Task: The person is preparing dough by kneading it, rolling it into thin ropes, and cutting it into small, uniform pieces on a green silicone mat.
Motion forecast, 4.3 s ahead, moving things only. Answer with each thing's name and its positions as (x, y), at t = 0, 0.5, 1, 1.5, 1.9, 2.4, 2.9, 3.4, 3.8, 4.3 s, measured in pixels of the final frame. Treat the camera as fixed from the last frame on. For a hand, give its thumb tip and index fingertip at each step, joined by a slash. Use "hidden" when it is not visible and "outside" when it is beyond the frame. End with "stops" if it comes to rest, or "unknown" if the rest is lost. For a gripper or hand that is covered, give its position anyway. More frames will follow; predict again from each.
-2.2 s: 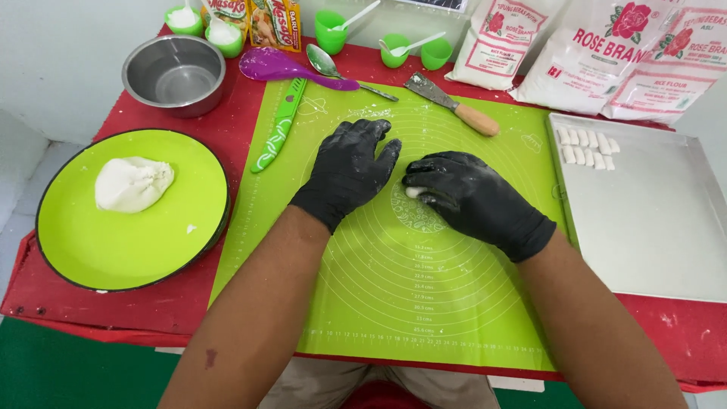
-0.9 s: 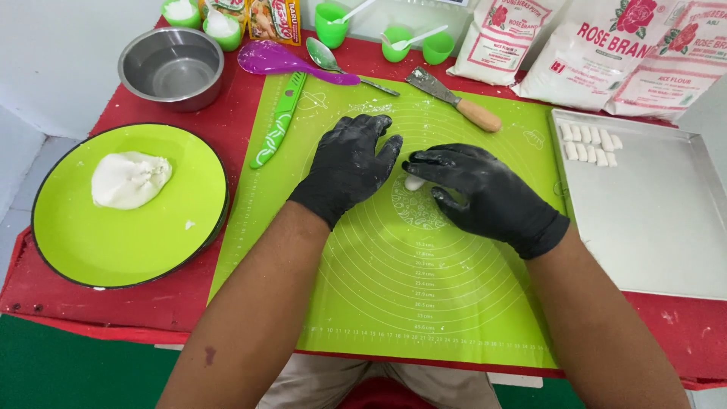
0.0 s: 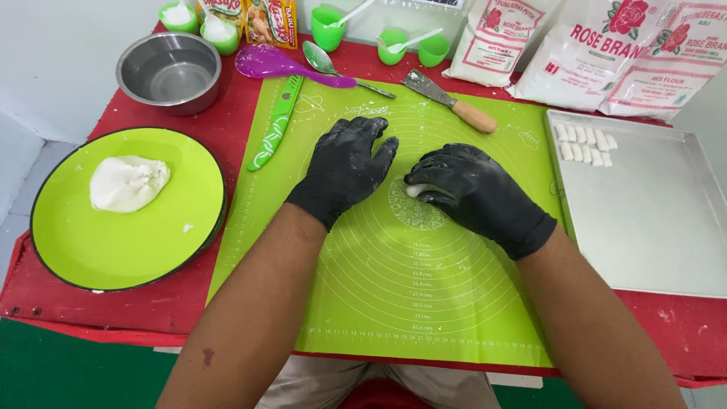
left hand: (396, 139)/(386, 124) (396, 138)/(385, 125) (395, 138)/(385, 125) (395, 138)/(385, 126) (395, 137)/(385, 124) (394, 137)/(386, 124) (393, 138)/(383, 125) (386, 136)/(377, 114) (389, 236)/(369, 182) (387, 254)/(353, 185)
right hand: (415, 199)/(405, 183) (417, 202)/(406, 190) (424, 202)/(420, 187) (421, 188)/(410, 172) (418, 190)/(410, 168) (423, 172)/(410, 160) (434, 185)/(413, 183) (439, 173)/(414, 158) (440, 172)/(413, 160) (391, 218)/(382, 171)

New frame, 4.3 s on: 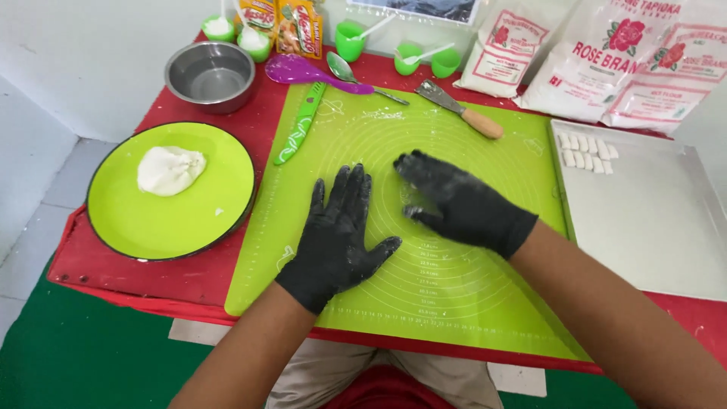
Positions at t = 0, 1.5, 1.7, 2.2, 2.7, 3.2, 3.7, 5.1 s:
small white dough piece: hidden hidden hidden (451, 218) (450, 224) (449, 230) (448, 235) (441, 216)
right hand: (402, 209)/(396, 167) (381, 156)/(363, 116) (413, 222)/(399, 172) (466, 268)/(459, 217) (365, 171)/(351, 128) (379, 179)/(365, 133) (468, 289)/(460, 243) (466, 280)/(452, 238)

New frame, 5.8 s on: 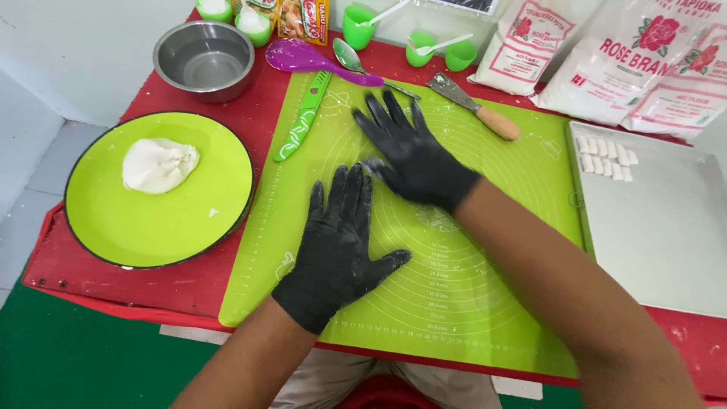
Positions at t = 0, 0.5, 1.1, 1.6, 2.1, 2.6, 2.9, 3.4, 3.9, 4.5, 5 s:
small white dough piece: hidden hidden (457, 228) (453, 224) (449, 220) (446, 216) (427, 194) (400, 163) hidden hidden (393, 167)
right hand: (367, 162)/(357, 113) (374, 174)/(366, 120) (478, 309)/(474, 250) (367, 166)/(355, 116) (374, 168)/(364, 116) (479, 296)/(476, 243) (414, 251)/(411, 184) (341, 93)/(331, 40) (402, 233)/(386, 167) (407, 223)/(405, 158) (343, 112)/(335, 57)

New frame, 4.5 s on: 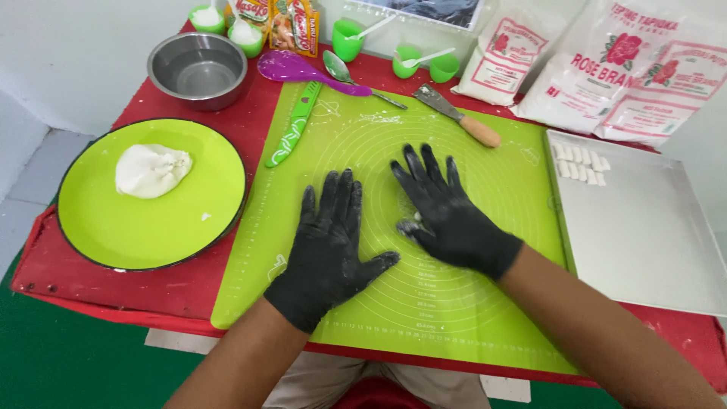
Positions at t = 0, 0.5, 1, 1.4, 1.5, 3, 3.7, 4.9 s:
small white dough piece: hidden (383, 171) (434, 224) (441, 251) hidden (443, 238) (394, 179) hidden
left hand: (396, 254)/(358, 184) (397, 252)/(356, 183) (395, 255)/(356, 183) (395, 255)/(358, 182) (396, 255)/(357, 182) (395, 257)/(349, 182) stops
right hand: (398, 225)/(395, 163) (335, 119)/(327, 67) (453, 297)/(437, 247) (439, 299)/(436, 233) (422, 285)/(417, 219) (466, 298)/(466, 237) (329, 119)/(315, 71) (399, 258)/(393, 197)

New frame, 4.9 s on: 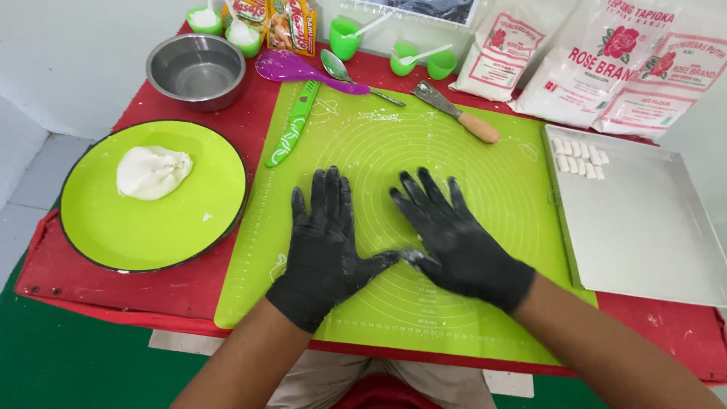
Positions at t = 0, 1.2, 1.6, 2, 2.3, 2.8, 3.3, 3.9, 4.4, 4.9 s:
small white dough piece: hidden (400, 179) (412, 204) (426, 231) (448, 248) (395, 207) (386, 182) (431, 225) (405, 189) (386, 162)
right hand: (401, 255)/(393, 194) (395, 149)/(381, 111) (357, 177)/(350, 126) (438, 309)/(424, 240) (463, 310)/(457, 258) (347, 163)/(333, 114) (358, 148)/(346, 101) (453, 298)/(448, 247) (355, 178)/(342, 129) (345, 66)/(325, 23)

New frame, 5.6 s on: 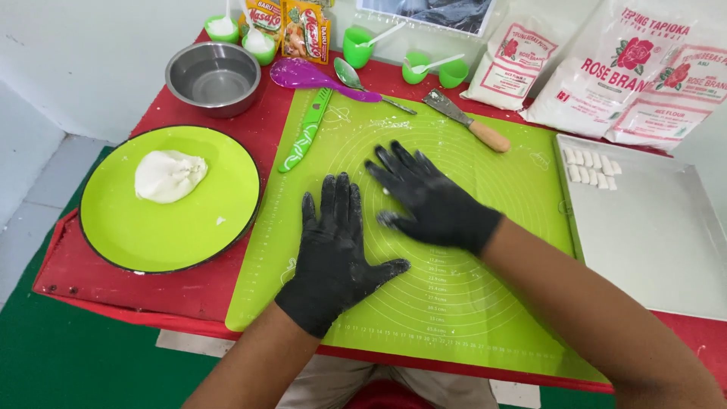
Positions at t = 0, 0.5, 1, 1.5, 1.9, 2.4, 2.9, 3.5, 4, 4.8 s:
small white dough piece: (422, 207) (442, 237) (413, 197) (388, 163) (376, 168) (431, 220) (421, 228) (385, 175) (398, 168) (398, 168)
metal scraper with wooden handle: (468, 122) (468, 122) (468, 122) (468, 122) (468, 122) (468, 122) (468, 122) (468, 122) (468, 122) (532, 122)
left hand: (405, 265)/(354, 187) (404, 263)/(356, 186) (389, 242)/(355, 187) (388, 245)/(355, 190) (392, 247)/(357, 190) (391, 245)/(356, 185) (388, 242)/(358, 185) (388, 248)/(357, 190) (389, 247)/(357, 190) (403, 194)/(386, 151)
right hand: (379, 217)/(367, 163) (466, 311)/(457, 254) (402, 272)/(400, 210) (343, 100)/(328, 57) (359, 180)/(350, 130) (460, 328)/(439, 259) (427, 285)/(424, 222) (341, 127)/(324, 94) (457, 108)/(458, 82) (551, 93)/(559, 90)

